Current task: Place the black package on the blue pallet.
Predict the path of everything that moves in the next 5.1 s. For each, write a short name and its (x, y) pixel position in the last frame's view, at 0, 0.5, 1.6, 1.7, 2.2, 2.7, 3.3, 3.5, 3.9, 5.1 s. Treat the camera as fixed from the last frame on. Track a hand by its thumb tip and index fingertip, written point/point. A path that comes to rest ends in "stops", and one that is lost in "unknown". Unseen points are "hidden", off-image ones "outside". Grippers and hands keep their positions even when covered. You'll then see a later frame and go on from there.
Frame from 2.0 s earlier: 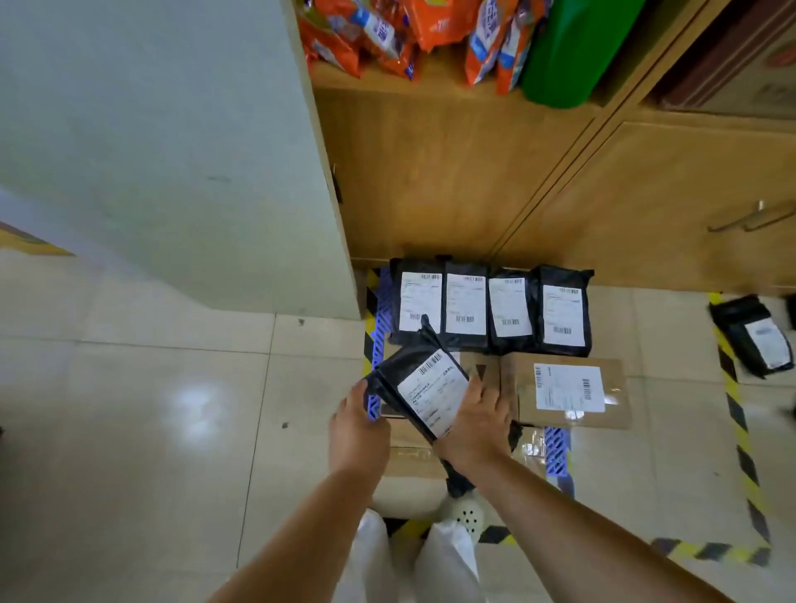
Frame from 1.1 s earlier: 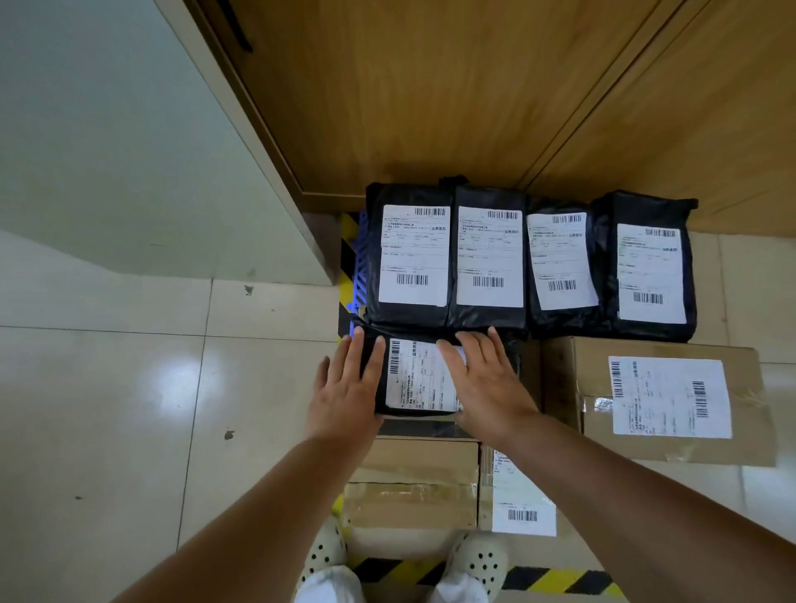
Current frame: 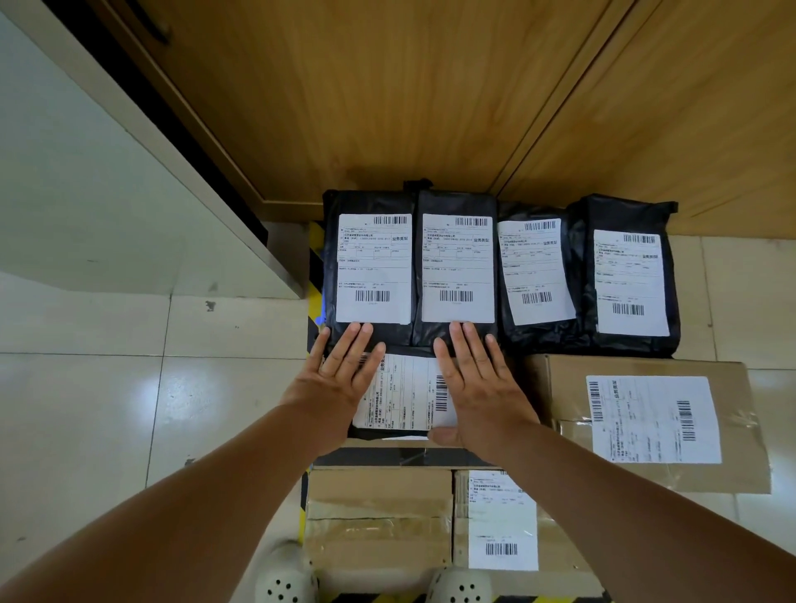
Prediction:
left hand: (350, 399)/(374, 339) (379, 389)/(347, 302) (362, 339)/(327, 213) (368, 326)/(336, 162) unknown
right hand: (422, 432)/(444, 336) (433, 403)/(464, 307) (532, 405)/(549, 281) (585, 401)/(613, 246) unknown

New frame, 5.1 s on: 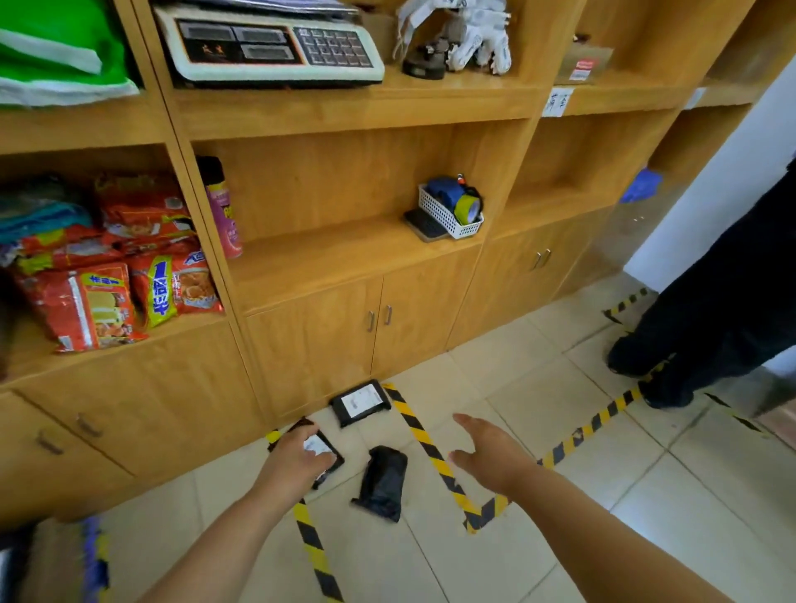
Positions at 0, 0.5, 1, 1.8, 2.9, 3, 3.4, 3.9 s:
flat black package with white label: (359, 402) (359, 402) (359, 402) (359, 402) (358, 408) (358, 410) (355, 401) (343, 341)
left hand: (331, 458)/(328, 437) (352, 367)/(340, 354) (366, 336)/(350, 330) (358, 406)/(344, 399) (347, 421)/(341, 422) (347, 422)/(341, 424) (346, 408)/(338, 413) (321, 354)/(301, 352)
right hand: (449, 449)/(453, 409) (442, 353)/(440, 333) (430, 325)/(425, 314) (389, 394)/(388, 390) (377, 396)/(376, 390) (379, 396)/(377, 390) (377, 383)/(373, 370) (373, 319)/(369, 311)

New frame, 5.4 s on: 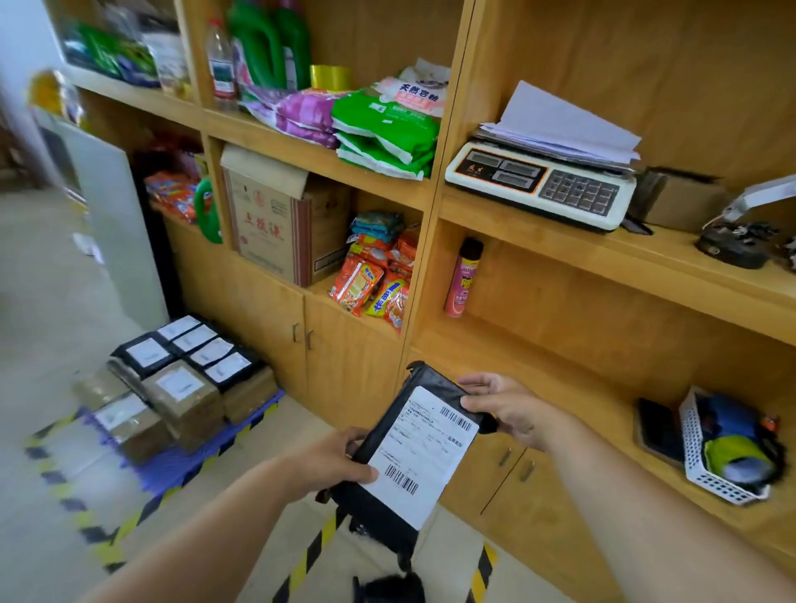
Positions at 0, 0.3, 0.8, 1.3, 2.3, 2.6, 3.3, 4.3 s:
flat black package with white label: (413, 458) (330, 476) (24, 491) outside outside outside (3, 273) (65, 319)
left hand: (375, 479)/(373, 446) (291, 503)/(295, 485) outside outside outside outside outside (44, 314)/(58, 314)
right hand: (457, 403)/(455, 383) (374, 406)/(391, 386) (48, 470)/(128, 438) outside outside outside outside/(34, 286) (46, 331)/(92, 317)

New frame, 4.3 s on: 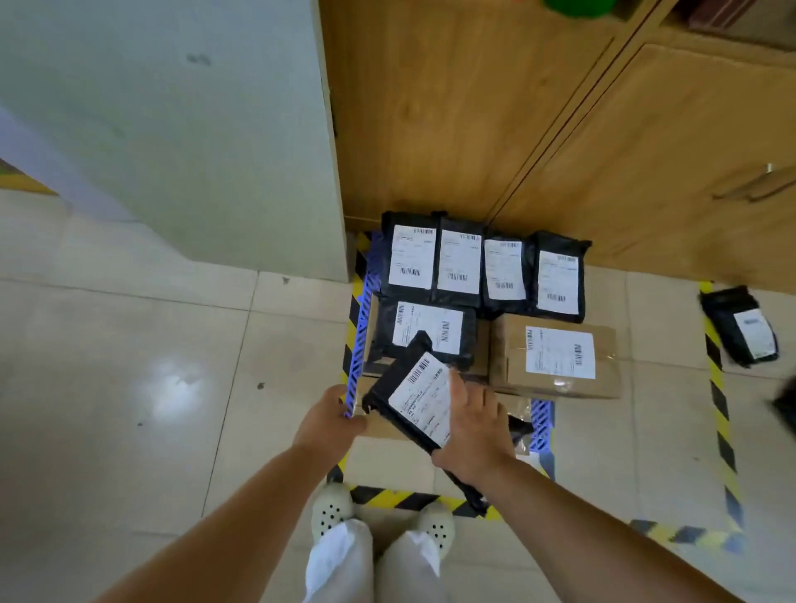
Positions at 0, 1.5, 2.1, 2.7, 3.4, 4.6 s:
flat black package with white label: (435, 407) (405, 405) (410, 402) (409, 404) (435, 293) (422, 228)
left hand: (363, 420)/(345, 389) (365, 398)/(351, 370) (395, 428)/(396, 367) (393, 438)/(376, 375) (426, 311)/(412, 313) (417, 265)/(406, 214)
right hand: (429, 450)/(454, 365) (411, 447)/(420, 386) (417, 439)/(426, 387) (425, 431)/(424, 376) (420, 336)/(475, 297) (456, 286)/(457, 257)

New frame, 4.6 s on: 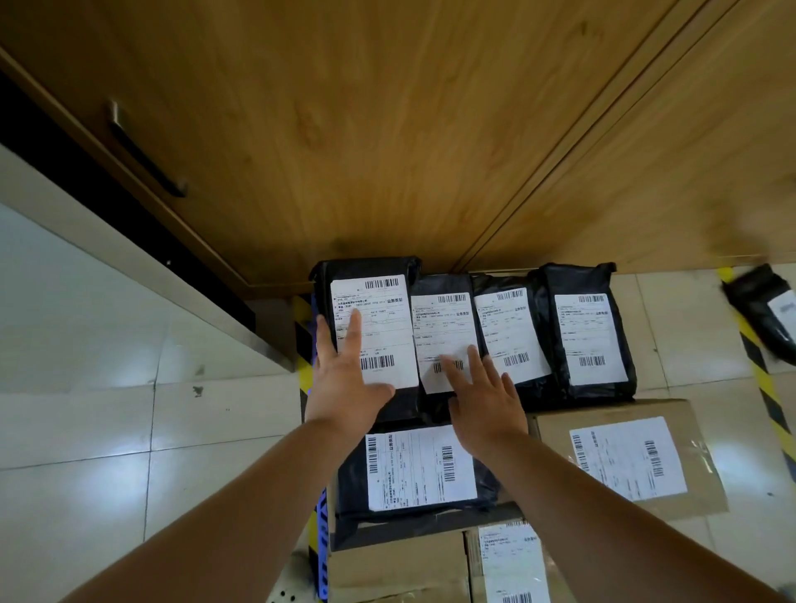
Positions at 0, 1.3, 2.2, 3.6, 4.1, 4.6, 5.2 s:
left hand: (386, 385)/(349, 303) (488, 444)/(481, 331) unknown
right hand: (455, 395)/(446, 345) (641, 449)/(648, 365) unknown

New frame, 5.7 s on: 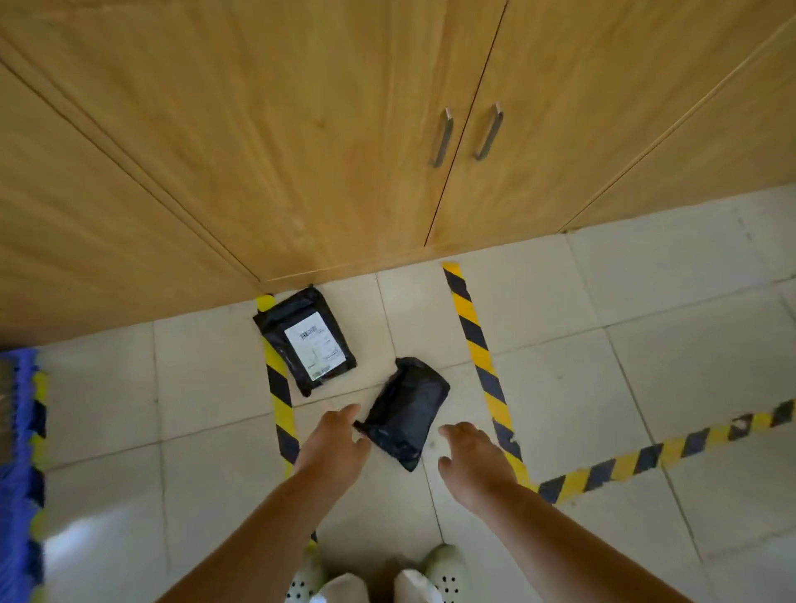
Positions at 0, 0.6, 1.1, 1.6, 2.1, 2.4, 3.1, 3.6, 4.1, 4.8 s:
crumpled black package: (404, 412) (405, 409) (409, 413) (400, 400) (381, 394) (372, 380) hidden hidden hidden hidden
left hand: (364, 431)/(354, 394) (386, 416)/(373, 396) (399, 424)/(386, 413) (391, 414)/(373, 401) (358, 429)/(333, 403) (282, 573)/(261, 466) unknown
right hand: (441, 448)/(438, 418) (411, 421)/(411, 404) (417, 421)/(428, 403) (405, 399)/(423, 388) (410, 417)/(399, 396) (314, 533)/(352, 379) unknown

